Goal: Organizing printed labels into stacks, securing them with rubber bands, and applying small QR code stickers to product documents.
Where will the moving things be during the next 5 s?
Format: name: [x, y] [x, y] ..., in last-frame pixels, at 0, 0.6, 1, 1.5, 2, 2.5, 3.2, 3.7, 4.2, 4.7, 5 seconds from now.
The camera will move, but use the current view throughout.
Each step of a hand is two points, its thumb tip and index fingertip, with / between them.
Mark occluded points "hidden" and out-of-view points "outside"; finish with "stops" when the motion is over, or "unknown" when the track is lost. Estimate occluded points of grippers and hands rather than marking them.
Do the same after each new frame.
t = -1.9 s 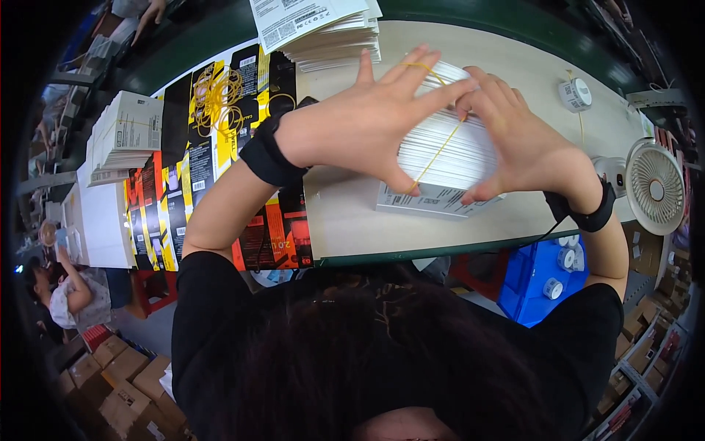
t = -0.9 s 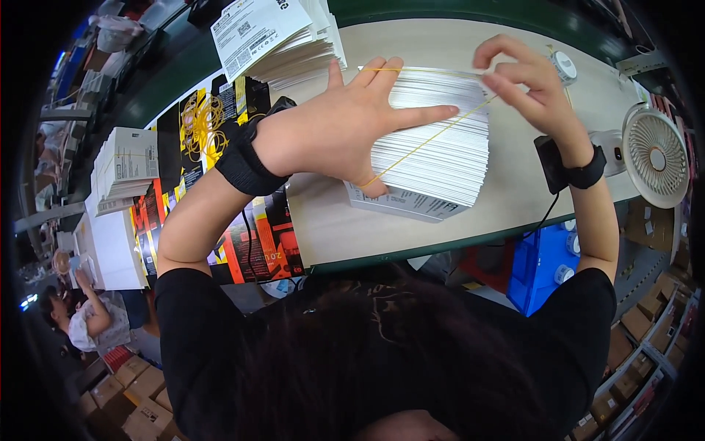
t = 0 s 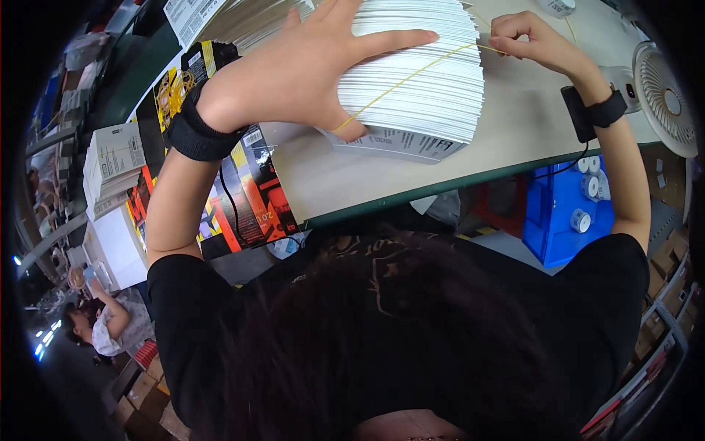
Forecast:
thick stack of white printed cards: [405, 79] [408, 78] [408, 77] [410, 78] [411, 76] [410, 74] [408, 70] [414, 71] [419, 73] [415, 70] [421, 81]
yellow rubber band: [413, 75] [426, 115] [427, 143] [414, 135] [410, 129] [409, 124] [420, 120] [423, 128] [428, 128] [425, 132] [432, 132]
left hand: [369, 128]/[483, 64] [344, 113]/[433, 39] [347, 107]/[432, 37] [346, 108]/[427, 35] [355, 114]/[432, 38] [364, 118]/[423, 31] [371, 114]/[391, 18] [372, 115]/[389, 31] [375, 116]/[383, 29] [378, 116]/[384, 31] [381, 117]/[390, 29]
right hand: [496, 44]/[520, 53] [507, 113]/[532, 86] [510, 164]/[513, 97] [490, 81]/[490, 17] [472, 26]/outside [442, 10]/[431, 8] [441, 16]/[436, 25] [451, 4]/[437, 18] [437, 11]/[425, 15] outside/[365, 16] [380, 0]/[382, 4]

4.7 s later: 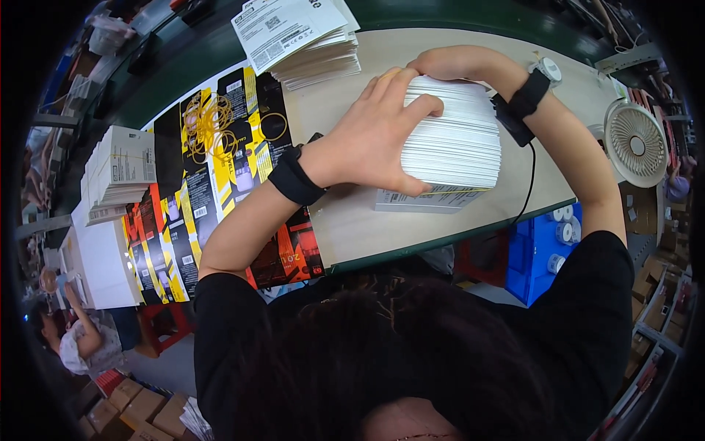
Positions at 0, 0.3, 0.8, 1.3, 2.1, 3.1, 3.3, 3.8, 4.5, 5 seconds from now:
thick stack of white printed cards: [446, 141] [447, 150] [447, 153] [439, 157] [426, 168] [435, 202] [433, 200] [431, 193] [431, 179] [432, 135]
yellow rubber band: [449, 192] [453, 192] [456, 186] [451, 182] [409, 118] [456, 156] [457, 156] [447, 166] [446, 125] [451, 88]
left hand: [419, 177]/[438, 109] [420, 177]/[441, 108] [423, 173]/[438, 100] [424, 168]/[430, 97] [382, 87]/[386, 65] [373, 137]/[382, 92] [373, 130]/[388, 84] [362, 149]/[394, 93] [374, 159]/[396, 98] [376, 135]/[390, 74]
right hand: [407, 72]/[402, 85] [418, 74]/[416, 76] [423, 89]/[425, 91] [431, 77]/[430, 70] [431, 77]/[432, 79] [442, 91]/[431, 91] [439, 90]/[429, 88] [446, 94]/[430, 85] [441, 253]/[473, 182] [444, 188]/[502, 146]

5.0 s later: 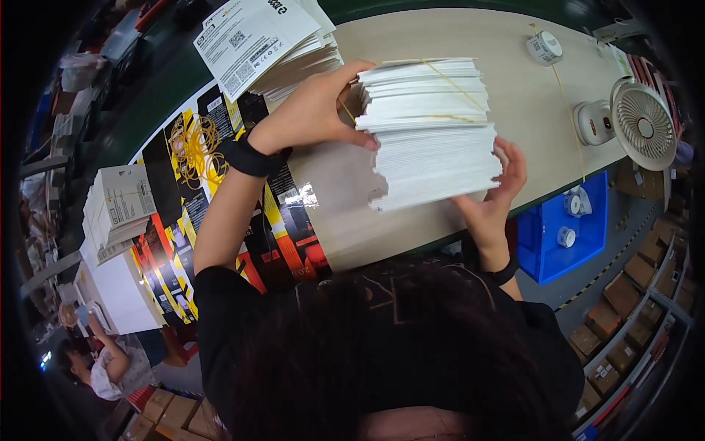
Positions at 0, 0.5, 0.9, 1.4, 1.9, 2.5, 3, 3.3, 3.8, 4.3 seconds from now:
thick stack of white printed cards: [430, 135] [425, 126] [419, 120] [419, 115] [414, 116] [416, 125] [414, 122] [418, 121] [414, 120] [404, 126]
yellow rubber band: [446, 82] [448, 69] [399, 67] [400, 67] [395, 55] [393, 72] [390, 73] [396, 70] [368, 67] [319, 102]
left hand: [370, 141]/[377, 72] [368, 135]/[375, 64] [345, 123]/[372, 54] [376, 39]/[388, 26] [381, 64]/[401, 37] [390, 95]/[401, 52] [387, 115]/[403, 59] [384, 105]/[400, 56] [384, 88]/[380, 36] [318, 84]/[278, 56]
right hand: [446, 187]/[505, 140] [444, 181]/[413, 125] [430, 192]/[412, 108] [439, 174]/[423, 95] [445, 162]/[401, 78] [450, 163]/[406, 70] [452, 149]/[392, 70] [448, 142]/[394, 69] [450, 141]/[393, 67] [435, 148]/[382, 66]

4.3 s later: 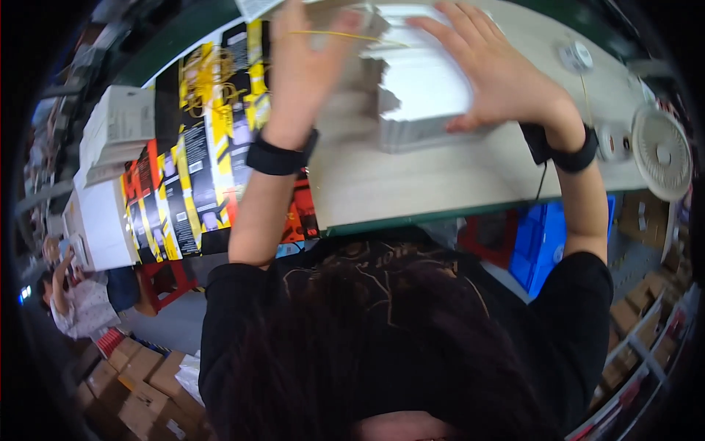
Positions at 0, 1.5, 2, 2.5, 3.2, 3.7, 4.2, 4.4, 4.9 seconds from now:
thick stack of white printed cards: [425, 77] [435, 78] [440, 75] [441, 69] [455, 72] [450, 76] [453, 77] [454, 76] [459, 81]
yellow rubber band: [344, 35] [385, 62] [398, 63] [399, 61] [453, 80] [468, 120] [466, 125] [467, 121] [459, 87]
left hand: [347, 17]/outside [406, 120]/[442, 12] [421, 115]/[446, 12] [416, 119]/[441, 22] [413, 120]/[439, 22] [411, 115]/[437, 22] [412, 112]/[436, 21] [411, 115]/[440, 22] [410, 121]/[444, 27]
right hand: [453, 110]/[414, 14] [445, 109]/[430, 22] [444, 99]/[441, 24] [398, 81]/[425, 92] [528, 12]/[500, 2] [549, 84]/[540, 73] [544, 88]/[544, 93] [547, 50]/[547, 60] [538, 2]/outside

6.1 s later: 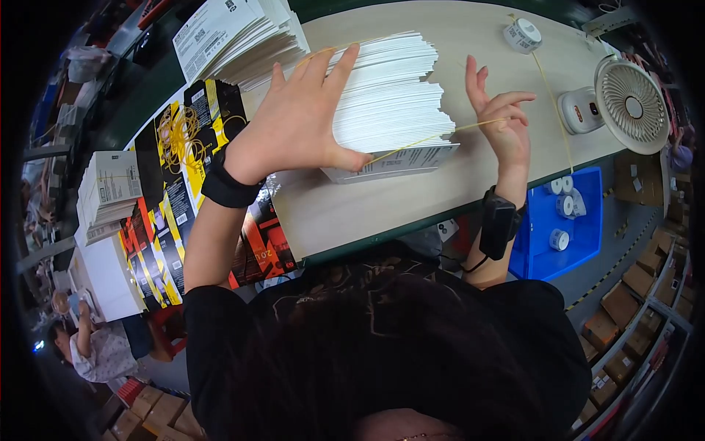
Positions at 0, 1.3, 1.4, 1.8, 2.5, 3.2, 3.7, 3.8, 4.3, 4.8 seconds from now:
yellow rubber band: [424, 140] [421, 147] [422, 148] [421, 106] [425, 121] [419, 151] [419, 157] [419, 158] [409, 111] [421, 134]
right hand: [519, 91]/[485, 65] [498, 36]/[464, 18] [500, 37]/[468, 18] [494, 57]/[452, 22] [519, 63]/[422, 18] [498, 149]/[434, 37] [494, 162]/[440, 39] [483, 166]/[438, 39] [464, 162]/[433, 41] [571, 51]/[470, 15]

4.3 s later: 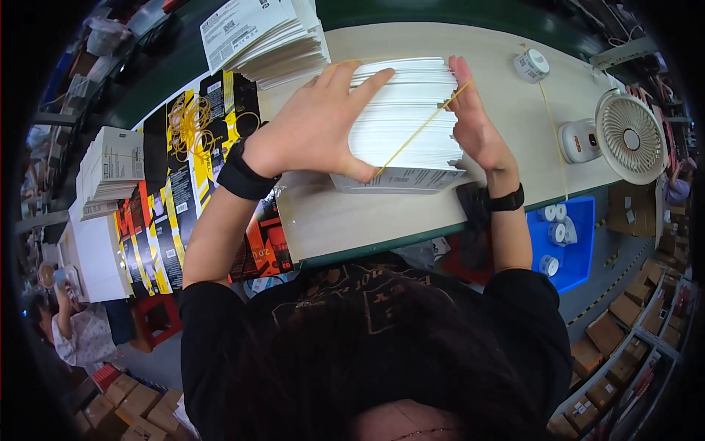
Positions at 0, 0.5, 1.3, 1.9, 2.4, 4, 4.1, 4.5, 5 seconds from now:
yellow rubber band: [421, 128] [430, 151] [441, 169] [421, 168] [418, 131] [442, 159] [443, 160] [441, 166] [426, 169]
right hand: [468, 179]/[449, 64] [576, 84]/[488, 43] [548, 135]/[512, 91] [507, 95]/[488, 74] [510, 77]/[502, 72] [525, 116]/[516, 123] [525, 117]/[517, 124] [528, 124]/[519, 131] [501, 108]/[497, 121]

